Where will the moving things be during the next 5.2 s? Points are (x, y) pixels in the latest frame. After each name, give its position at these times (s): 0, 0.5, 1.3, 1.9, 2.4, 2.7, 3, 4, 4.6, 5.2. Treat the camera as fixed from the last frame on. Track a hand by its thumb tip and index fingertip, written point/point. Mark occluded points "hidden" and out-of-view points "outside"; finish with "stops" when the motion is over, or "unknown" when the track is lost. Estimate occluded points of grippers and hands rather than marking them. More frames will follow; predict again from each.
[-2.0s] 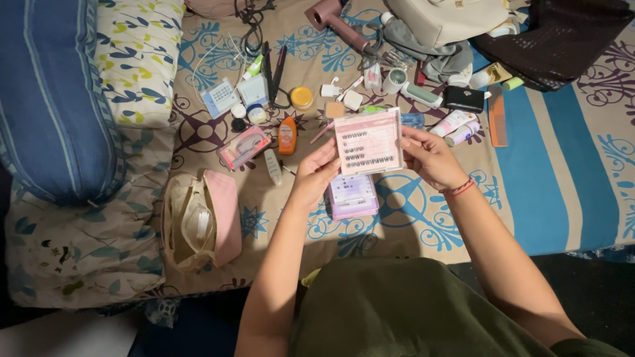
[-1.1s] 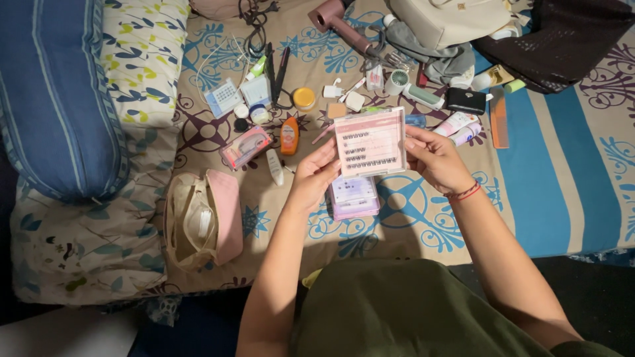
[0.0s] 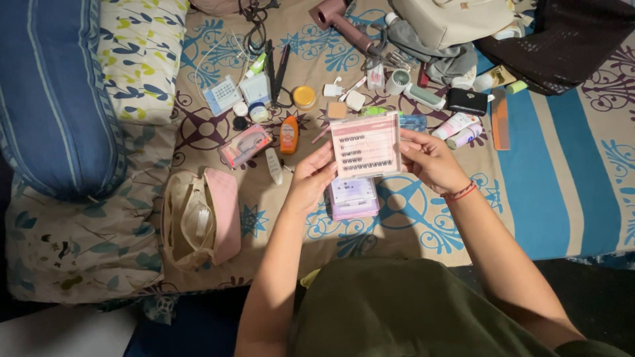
pink false eyelash case: (365, 146) (366, 145) (368, 143) (365, 147) (356, 170) (354, 182) (354, 186) (349, 182) stops
left hand: (339, 163)/(333, 138) (341, 164)/(334, 139) (341, 162)/(333, 139) (339, 163)/(330, 139) (338, 185)/(332, 167) (336, 193)/(331, 177) (336, 198)/(333, 183) (334, 185)/(318, 173) (283, 163)/(262, 145) (247, 141)/(228, 124)
right hand: (401, 147)/(394, 129) (400, 146)/(391, 130) (401, 145)/(394, 130) (394, 148)/(389, 135) (381, 171)/(378, 158) (378, 183)/(374, 168) (370, 189)/(368, 177) (368, 186)/(377, 164) (333, 158)/(344, 129) (274, 131)/(284, 103)

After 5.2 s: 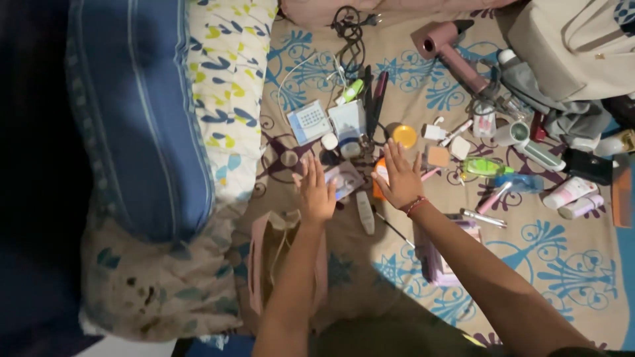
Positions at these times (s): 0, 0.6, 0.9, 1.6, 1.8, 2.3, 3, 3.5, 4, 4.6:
blue and white false eyelash case: (310, 122) (310, 122) (310, 122) (318, 141) (328, 141) (402, 168) (497, 264) (525, 278) (520, 277) (512, 277)
left hand: (336, 180)/(318, 159) (322, 147)/(301, 132) (314, 156)/(297, 146) (323, 171)/(304, 155) (330, 178)/(312, 159) (379, 217)/(371, 189) (452, 275)/(442, 252) (474, 288)/(463, 262) (470, 284)/(460, 255) (483, 247)/(498, 225)
right hand: (371, 174)/(385, 144) (337, 146)/(344, 117) (326, 154)/(332, 128) (339, 157)/(339, 144) (351, 152)/(351, 146) (428, 189)/(439, 175) (522, 285)/(527, 266) (548, 304)/(556, 272) (541, 303)/(552, 263) (540, 283)/(525, 261)

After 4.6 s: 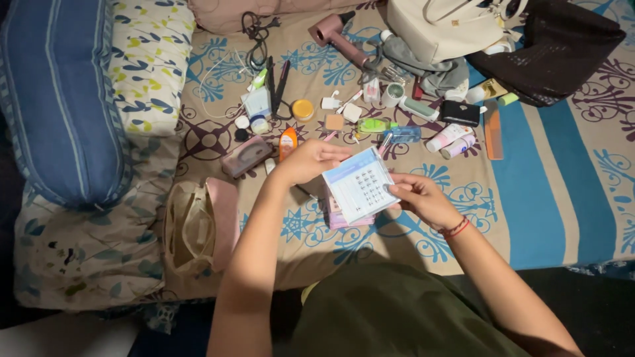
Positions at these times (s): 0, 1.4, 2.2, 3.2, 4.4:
blue and white false eyelash case: (361, 184) (364, 165) (365, 161) (363, 161) (360, 165)
left hand: (339, 165)/(352, 147) (339, 182)/(329, 159) (340, 179)/(330, 156) (339, 179)/(329, 156) (337, 182)/(328, 161)
right hand: (387, 188)/(380, 175) (391, 174)/(383, 159) (393, 171)/(385, 157) (391, 170)/(382, 157) (385, 173)/(377, 161)

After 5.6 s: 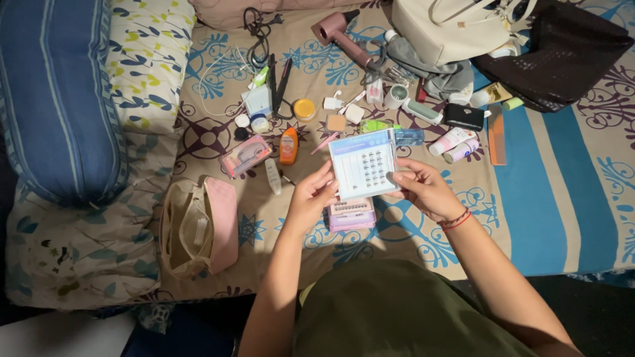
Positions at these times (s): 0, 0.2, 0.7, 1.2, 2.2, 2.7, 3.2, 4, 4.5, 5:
left hand: (339, 183)/(329, 159) (338, 183)/(328, 160) (338, 184)/(327, 161) (337, 185)/(326, 162) (337, 187)/(326, 164) (339, 189)/(327, 164) (343, 195)/(338, 175) (333, 184)/(326, 165) (328, 179)/(319, 152) (328, 181)/(319, 154)
right hand: (393, 175)/(385, 160) (392, 175)/(384, 160) (389, 176)/(382, 160) (388, 176)/(380, 161) (389, 176)/(381, 162) (391, 176)/(383, 162) (394, 160)/(386, 153) (385, 195)/(388, 131) (386, 187)/(389, 132) (391, 195)/(393, 138)

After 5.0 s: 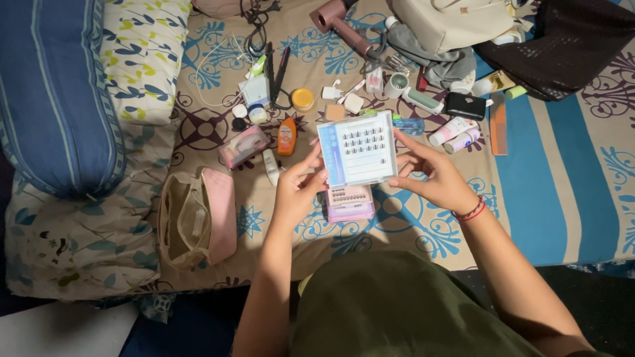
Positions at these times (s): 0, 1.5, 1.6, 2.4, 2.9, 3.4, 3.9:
left hand: (326, 172)/(317, 145) (325, 175)/(315, 147) (325, 175)/(315, 147) (324, 176)/(314, 148) (325, 176)/(315, 148) (333, 180)/(320, 153) (367, 185)/(351, 154)
right hand: (390, 186)/(393, 128) (388, 187)/(391, 127) (387, 188)/(390, 128) (388, 186)/(390, 128) (387, 187)/(389, 128) (378, 184)/(386, 129) (358, 173)/(359, 136)

